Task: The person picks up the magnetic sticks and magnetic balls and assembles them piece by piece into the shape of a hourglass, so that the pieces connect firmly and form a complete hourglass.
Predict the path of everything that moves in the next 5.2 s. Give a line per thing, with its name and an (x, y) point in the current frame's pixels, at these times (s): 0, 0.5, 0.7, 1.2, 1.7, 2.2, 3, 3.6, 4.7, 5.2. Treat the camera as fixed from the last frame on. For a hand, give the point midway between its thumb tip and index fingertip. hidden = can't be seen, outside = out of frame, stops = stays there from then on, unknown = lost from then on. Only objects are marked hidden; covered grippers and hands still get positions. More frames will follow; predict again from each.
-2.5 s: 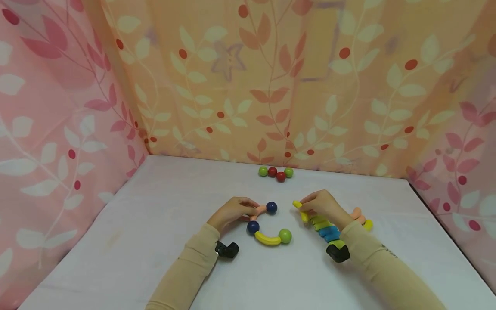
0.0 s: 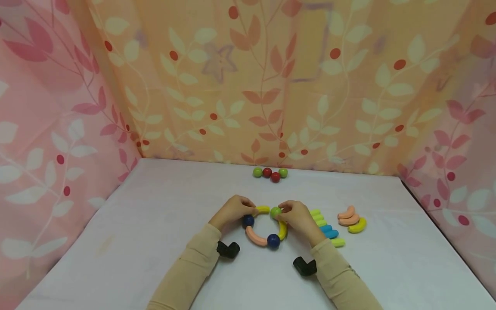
yellow curved magnetic stick: (283, 229) (283, 229) (283, 224) (281, 219) (280, 214) stops
peach curved magnetic stick: (255, 238) (257, 241) (261, 241) (263, 241) (266, 237) stops
dark blue magnetic ball: (273, 241) (275, 242) (280, 238) (280, 235) (283, 230) stops
green magnetic ball: (276, 213) (273, 213) (271, 210) (269, 209) stops
lime green straight magnetic stick: (315, 213) (315, 213) (315, 213) (315, 213) (311, 214) (305, 212) (288, 202) (271, 199) stops
right hand: (277, 214) (279, 219) (280, 214) (305, 200) (310, 210) (306, 212) (287, 201) (272, 198) (310, 213) (313, 217)

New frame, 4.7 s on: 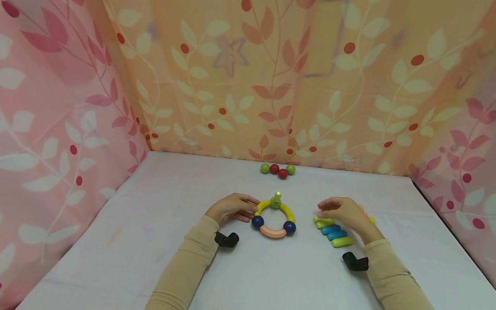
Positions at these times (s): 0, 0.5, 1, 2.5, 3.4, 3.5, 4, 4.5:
yellow curved magnetic stick: (263, 205) (263, 205) (263, 205) (263, 205) (257, 219) (261, 224) stops
yellow curved magnetic stick: (288, 212) (288, 212) (288, 212) (288, 212) (271, 198) stops
peach curved magnetic stick: (273, 233) (273, 233) (273, 233) (273, 233) (288, 217) stops
dark blue magnetic ball: (257, 221) (257, 221) (257, 221) (257, 221) (273, 226) (277, 227) stops
dark blue magnetic ball: (290, 227) (290, 227) (290, 227) (290, 227) (285, 203) stops
green magnetic ball: (275, 204) (275, 204) (275, 204) (275, 204) (256, 203) (256, 211) stops
lime green straight magnetic stick: (277, 197) (277, 197) (277, 197) (277, 197) (261, 195) stops
lime green straight magnetic stick: (321, 218) (321, 218) (319, 214) (289, 214) (284, 194) stops
right hand: (317, 211) (320, 215) (319, 216) (291, 225) (292, 202) (297, 203) (317, 217) (320, 223)

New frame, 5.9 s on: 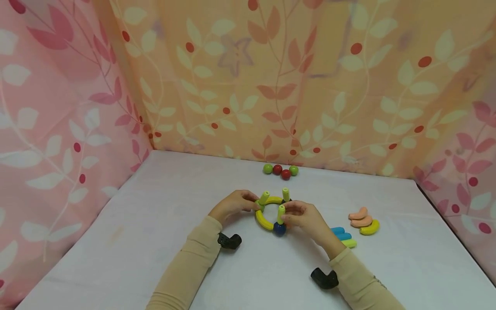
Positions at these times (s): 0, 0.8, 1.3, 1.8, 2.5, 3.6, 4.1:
lime green straight magnetic stick: (264, 198) (269, 203) (273, 207) stops
lime green straight magnetic stick: (281, 214) (288, 215) (288, 214) (288, 215) (289, 213) stops
left hand: (259, 205) (273, 205) (278, 210) (279, 210) (279, 205) (282, 206) (274, 206)
right hand: (281, 212) (286, 213) (285, 211) (287, 204) (286, 205) (287, 206) (292, 214)

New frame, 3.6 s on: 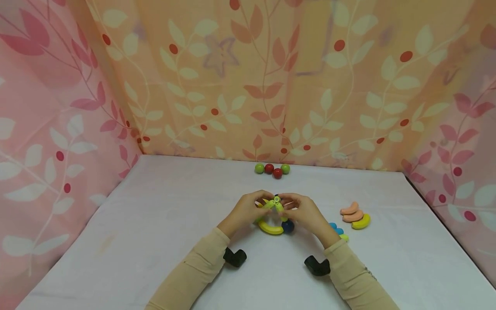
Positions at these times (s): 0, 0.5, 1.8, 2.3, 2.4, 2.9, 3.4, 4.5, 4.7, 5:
green magnetic ball: (260, 169) (260, 169) (259, 177) (262, 187) (262, 187) (274, 194) stops
left hand: (273, 205) (266, 206) (258, 177) (263, 187) (264, 188) (275, 196) (277, 200) (260, 210) stops
right hand: (278, 205) (284, 213) (285, 218) (285, 217) (285, 217) (285, 217) (285, 217) (314, 211) (321, 217) (323, 224)

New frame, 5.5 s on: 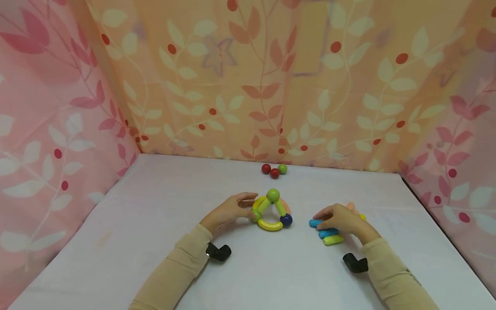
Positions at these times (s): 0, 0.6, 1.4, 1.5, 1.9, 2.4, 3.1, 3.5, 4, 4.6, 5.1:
blue straight magnetic stick: (317, 223) (295, 191) (269, 180) stops
blue straight magnetic stick: (329, 232) (329, 232) (329, 232) (329, 232) (329, 232) (329, 232) (327, 233) (326, 233) (321, 229) (292, 188) (281, 182)
right hand: (315, 224) (293, 190) (267, 179) (267, 179) (271, 182) (311, 207) (326, 224) (323, 228) (320, 231) (290, 190) (281, 181)

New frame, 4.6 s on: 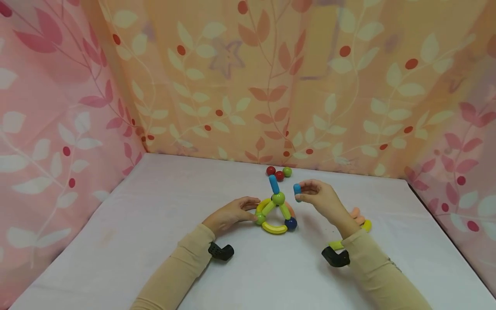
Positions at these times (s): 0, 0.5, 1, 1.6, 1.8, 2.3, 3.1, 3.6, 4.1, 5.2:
blue straight magnetic stick: (298, 191) (287, 185) stops
green magnetic ball: (288, 172) (288, 172) (288, 172) (288, 172) (286, 173) (289, 175) (301, 174) (299, 176) stops
left hand: (259, 211) (259, 211) (259, 205) (278, 189) (280, 190) (282, 191) (281, 191) (282, 192) (281, 192) (277, 188)
right hand: (296, 193) (287, 184) (290, 186) (289, 169) (286, 171) (290, 173) (304, 171) (302, 173) (298, 174) (295, 176)

